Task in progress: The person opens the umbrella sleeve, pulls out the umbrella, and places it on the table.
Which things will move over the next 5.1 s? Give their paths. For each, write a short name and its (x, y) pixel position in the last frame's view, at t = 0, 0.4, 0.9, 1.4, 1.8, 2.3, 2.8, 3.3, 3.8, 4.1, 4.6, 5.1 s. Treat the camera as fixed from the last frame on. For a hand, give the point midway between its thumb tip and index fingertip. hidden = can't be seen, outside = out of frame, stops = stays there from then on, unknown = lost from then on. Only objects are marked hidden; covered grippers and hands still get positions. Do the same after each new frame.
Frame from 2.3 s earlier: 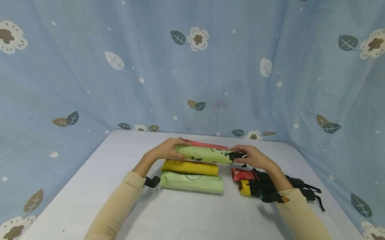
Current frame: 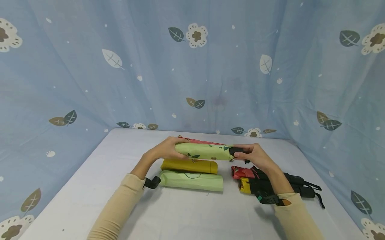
green avocado-print umbrella sleeve: (205, 151) (205, 150) (207, 150) (207, 151) (210, 158) (210, 149) (207, 145) (202, 148) (201, 143) (199, 143) (194, 146) (193, 154)
black folded umbrella with yellow tip: (235, 152) (236, 150) (241, 151) (242, 150) (241, 151) (240, 146) (243, 145) (240, 146) (244, 143) (249, 144) (257, 148) (267, 157)
left hand: (188, 153) (183, 153) (182, 145) (182, 145) (175, 139) (183, 148) (175, 139) (172, 142) (180, 144) (178, 144) (173, 148) (174, 153)
right hand: (233, 151) (236, 150) (240, 149) (240, 148) (242, 147) (244, 142) (250, 140) (256, 141) (263, 139) (270, 140) (285, 143) (293, 149)

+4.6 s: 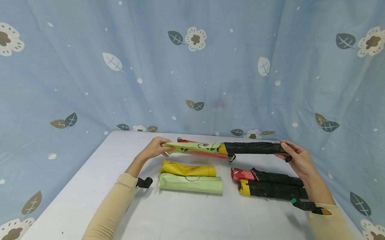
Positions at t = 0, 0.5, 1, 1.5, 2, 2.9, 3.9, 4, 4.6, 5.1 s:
green avocado-print umbrella sleeve: (193, 147) (192, 155) (194, 158) (195, 161) stops
black folded umbrella with yellow tip: (251, 148) (263, 157) (267, 162) (259, 162) stops
red umbrella sleeve: (205, 154) (205, 154) (205, 154) (205, 154) (205, 154) (205, 154) (203, 148) (203, 148) (204, 148) (204, 143)
black folded umbrella with yellow and red tip: hidden (231, 153) (231, 153) (231, 153) (231, 153) (231, 153) (230, 151) (230, 151) (231, 149) (233, 143)
left hand: (173, 149) (173, 154) (176, 159) (171, 151) (171, 147) (184, 138) (188, 148) stops
right hand: (283, 144) (291, 151) (289, 158) (291, 164) (289, 154) (239, 145) (227, 153) (227, 154) (226, 152) (229, 145)

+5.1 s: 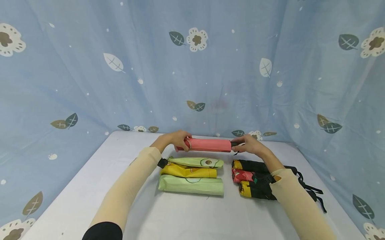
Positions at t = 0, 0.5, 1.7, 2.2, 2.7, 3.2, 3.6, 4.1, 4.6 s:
black folded umbrella with yellow and red tip: (235, 144) (238, 145) (240, 144) (241, 143) (243, 144) (242, 142) (244, 143) (245, 144) (239, 145)
left hand: (189, 148) (193, 143) (193, 142) (193, 142) (193, 142) (193, 140) (195, 143) (192, 143) (184, 139)
right hand: (231, 146) (234, 147) (234, 147) (236, 144) (237, 145) (238, 143) (241, 143) (241, 144) (250, 143)

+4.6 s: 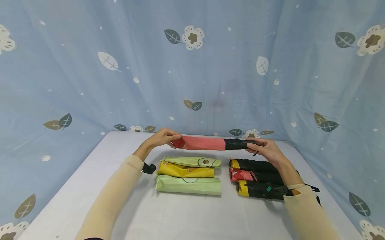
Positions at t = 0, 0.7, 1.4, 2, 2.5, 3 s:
black folded umbrella with yellow and red tip: (236, 144) (239, 145) (243, 145) (253, 150) (255, 153) (255, 154)
left hand: (180, 139) (178, 142) (176, 142) (176, 144) stops
right hand: (247, 143) (256, 141) (271, 142) (279, 146) (280, 151) (281, 151)

